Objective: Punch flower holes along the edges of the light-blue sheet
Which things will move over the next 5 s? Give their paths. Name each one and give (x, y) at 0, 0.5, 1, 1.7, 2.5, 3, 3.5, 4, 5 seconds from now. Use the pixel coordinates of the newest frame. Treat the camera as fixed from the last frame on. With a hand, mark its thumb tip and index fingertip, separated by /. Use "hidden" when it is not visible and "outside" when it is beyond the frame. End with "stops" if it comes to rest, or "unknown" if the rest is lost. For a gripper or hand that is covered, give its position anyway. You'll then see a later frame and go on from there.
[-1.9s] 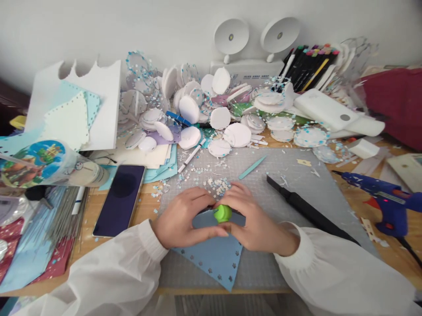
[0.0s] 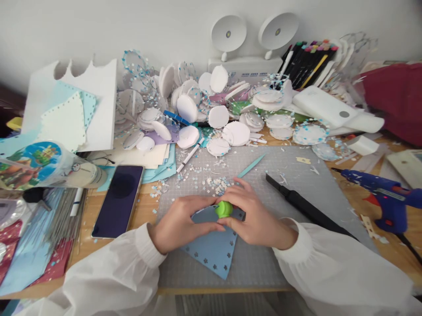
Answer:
light-blue sheet with flower holes: (211, 241) (207, 230) (204, 231) (212, 245) (209, 245) (200, 241) (206, 241) (211, 245) (201, 250)
green flower punch: (224, 209) (232, 196) (229, 204) (227, 209) (223, 207) (225, 210) (226, 210) (228, 209) (239, 187)
left hand: (224, 231)/(224, 202) (209, 202)/(218, 197) (211, 204)/(221, 200) (227, 219)/(215, 209) (226, 227)/(212, 205) (201, 212)/(199, 213) (208, 211)/(204, 208) (230, 221)/(218, 208) (210, 228)/(206, 217)
right hand: (219, 217)/(219, 210) (226, 208)/(225, 196) (224, 215)/(223, 203) (223, 215)/(230, 215) (221, 217)/(222, 208) (221, 222)/(220, 209) (222, 219)/(224, 210) (228, 213)/(232, 215) (246, 179)/(229, 188)

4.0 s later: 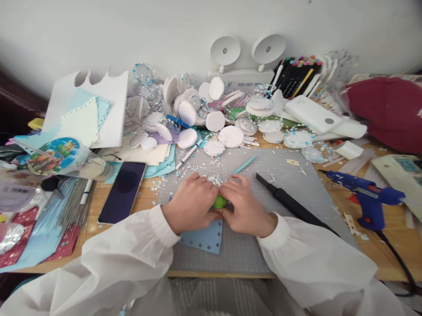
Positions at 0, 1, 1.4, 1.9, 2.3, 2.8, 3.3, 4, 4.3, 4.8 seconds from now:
light-blue sheet with flower holes: (201, 230) (193, 234) (196, 235) (196, 235) (196, 234) (194, 236) (194, 239) (197, 235) (193, 236) (193, 240)
green flower punch: (220, 202) (227, 180) (230, 178) (231, 175) (243, 176) (233, 199) (231, 205) (243, 183) (225, 185) (216, 203)
left hand: (221, 212)/(210, 201) (202, 218)/(199, 208) (220, 203)/(214, 192) (212, 175)/(206, 185) (211, 207)/(210, 200) (204, 210)/(209, 213) (202, 210)/(210, 216) (204, 205)/(211, 202) (204, 203)/(208, 206) (208, 213)/(206, 212)
right hand: (219, 206)/(223, 207) (233, 173)/(219, 182) (235, 169)/(216, 179) (232, 173)/(224, 176) (228, 176)/(236, 183) (215, 204)/(215, 208) (216, 211)/(216, 215) (224, 181)/(226, 184) (221, 193)/(219, 185) (211, 218)/(211, 204)

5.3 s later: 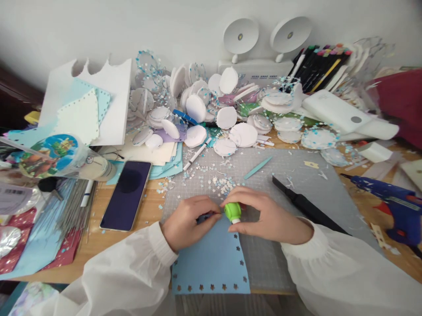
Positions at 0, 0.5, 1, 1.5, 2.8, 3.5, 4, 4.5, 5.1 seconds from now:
light-blue sheet with flower holes: (210, 254) (211, 252) (211, 250) (209, 249) (211, 255) (214, 253) (199, 247) (204, 245) (204, 245)
green flower punch: (233, 212) (231, 212) (230, 214) (230, 212) (233, 213) (236, 202) (237, 193) (238, 206) (227, 202)
left hand: (220, 214)/(223, 218) (220, 214)/(224, 218) (220, 212)/(224, 216) (218, 210)/(223, 213) (248, 239)/(223, 212) (226, 221)/(213, 219) (209, 220)/(212, 218) (244, 221)/(240, 198) (230, 213)/(231, 192)
right hand: (228, 229)/(224, 210) (228, 226)/(224, 211) (226, 233)/(222, 212) (227, 222)/(225, 213) (235, 218)/(231, 215) (234, 211)/(233, 207) (233, 205)/(240, 189) (234, 208)/(241, 204) (255, 175)/(247, 174)

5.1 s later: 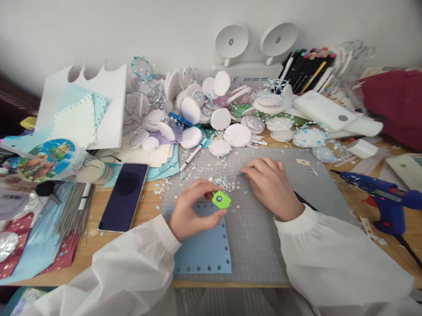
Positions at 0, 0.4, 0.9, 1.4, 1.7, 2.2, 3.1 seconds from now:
teal tweezers: (245, 169) (252, 179) (253, 183) (247, 186) (248, 183) (255, 171) (260, 198)
left hand: (224, 211)/(225, 190) (228, 212)/(221, 196) (229, 213)/(223, 197) (232, 217)/(225, 202) (232, 215)/(219, 201) (225, 215)/(214, 197) (229, 215)/(216, 200)
right hand: (249, 174)/(242, 173) (264, 177)/(264, 172) (264, 178)/(264, 175) (255, 173)/(254, 174) (256, 171)/(256, 172) (248, 176)/(262, 164) (238, 204)/(241, 202)

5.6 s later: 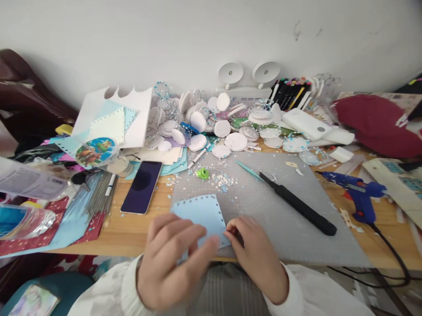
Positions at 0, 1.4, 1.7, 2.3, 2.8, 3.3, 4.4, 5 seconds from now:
light-blue sheet with flower holes: (200, 221) (222, 240) (224, 241) (228, 241) (227, 244) (224, 242) (213, 227) (212, 229)
left hand: (195, 243)/(216, 234) (211, 219)/(215, 215) (211, 222)/(216, 217) (216, 234)/(221, 217) (210, 232)/(219, 215) (202, 229)/(212, 211) (220, 228)/(225, 206) (217, 230)/(218, 203)
right hand: (229, 230)/(230, 236) (237, 224)/(226, 215) (237, 223)/(226, 215) (243, 231)/(227, 218) (247, 239)/(229, 219) (247, 242)/(233, 222) (245, 241)/(229, 231) (279, 215)/(279, 201)

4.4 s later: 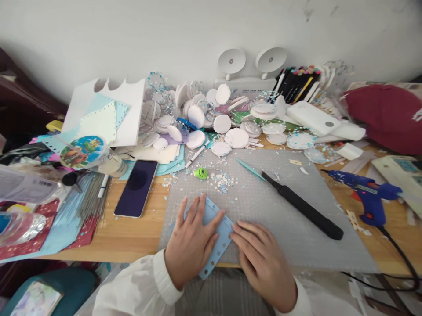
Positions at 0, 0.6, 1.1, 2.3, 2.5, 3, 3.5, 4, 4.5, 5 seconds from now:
black craft knife: (302, 205) (302, 205) (301, 210) (265, 238) (266, 237) (266, 235) (260, 230) (258, 229) (262, 228) (255, 219)
right hand: (245, 247)/(228, 236) (282, 219)/(283, 204) (302, 221)/(299, 201) (277, 255)/(259, 232) (278, 253)/(261, 230) (277, 249)/(258, 228) (273, 245)/(255, 225) (271, 243)/(253, 223) (271, 241)/(253, 221) (266, 232)/(248, 214)

